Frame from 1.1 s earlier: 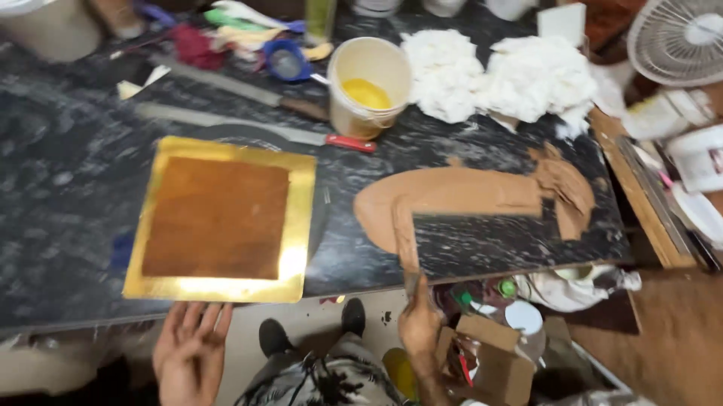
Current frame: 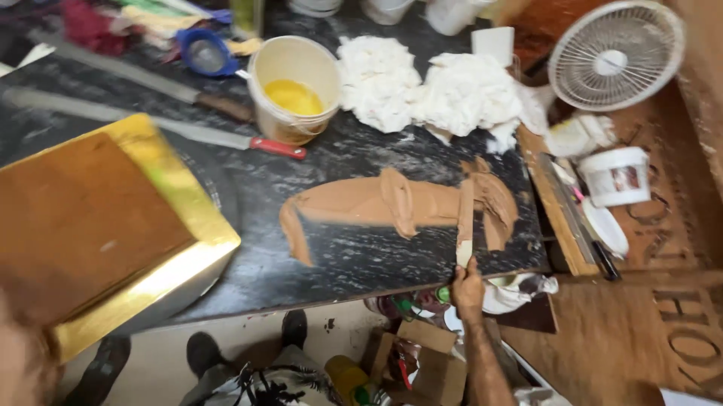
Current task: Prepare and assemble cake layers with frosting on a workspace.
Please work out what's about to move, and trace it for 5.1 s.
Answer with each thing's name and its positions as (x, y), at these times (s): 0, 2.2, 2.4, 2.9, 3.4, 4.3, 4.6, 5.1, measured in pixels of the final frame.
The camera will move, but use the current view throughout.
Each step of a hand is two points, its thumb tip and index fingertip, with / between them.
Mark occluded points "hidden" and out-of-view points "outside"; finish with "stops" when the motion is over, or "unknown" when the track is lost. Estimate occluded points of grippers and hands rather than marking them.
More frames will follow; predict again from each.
long metal icing spatula: (465, 231) (412, 236) (458, 250) (398, 237) (359, 255) (391, 256) (370, 250) (348, 262)
square brown cake layer on gold board: hidden hidden (192, 231) (82, 212) (82, 221) (63, 240) (87, 220) (103, 218)
round dark cake turntable: hidden hidden hidden (116, 217) (114, 217) (95, 236) (118, 219) (130, 218)
smooth batch of chocolate frosting: (384, 203) (390, 222) (433, 232) (398, 218) (380, 217) (364, 221) (384, 220) (388, 218)
right hand: (457, 263)/(470, 250) (416, 275)/(420, 251) (365, 268)/(356, 239) (412, 275)/(407, 258) (392, 308)/(374, 274) (416, 290)/(409, 276) (392, 283)/(386, 271) (376, 294)/(368, 274)

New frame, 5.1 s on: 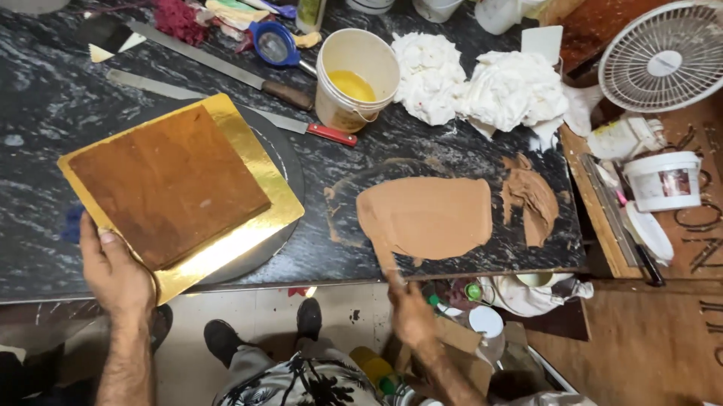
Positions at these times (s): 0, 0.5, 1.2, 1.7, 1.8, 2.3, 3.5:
long metal icing spatula: (385, 257) (377, 253) (466, 233) (452, 267) (496, 258) (412, 241) (428, 244)
square brown cake layer on gold board: (179, 192) (171, 193) (176, 198) (147, 190) (148, 183) (166, 190) (179, 203)
round dark cake turntable: (201, 194) (195, 197) (192, 202) (174, 195) (170, 187) (188, 188) (201, 205)
smooth batch of chocolate frosting: (426, 217) (414, 214) (414, 212) (398, 212) (399, 211) (393, 199) (410, 199)
left hand: (105, 232)/(88, 209) (97, 236)/(74, 215) (99, 243)/(79, 222) (86, 244)/(80, 229) (96, 246)/(105, 236) (113, 254)/(82, 240) (107, 251)/(85, 228)
right hand: (411, 290)/(405, 270) (402, 292)/(398, 277) (452, 274)/(456, 262) (462, 318)/(466, 297) (491, 303)/(497, 282) (413, 280)/(426, 260) (421, 282)/(429, 257)

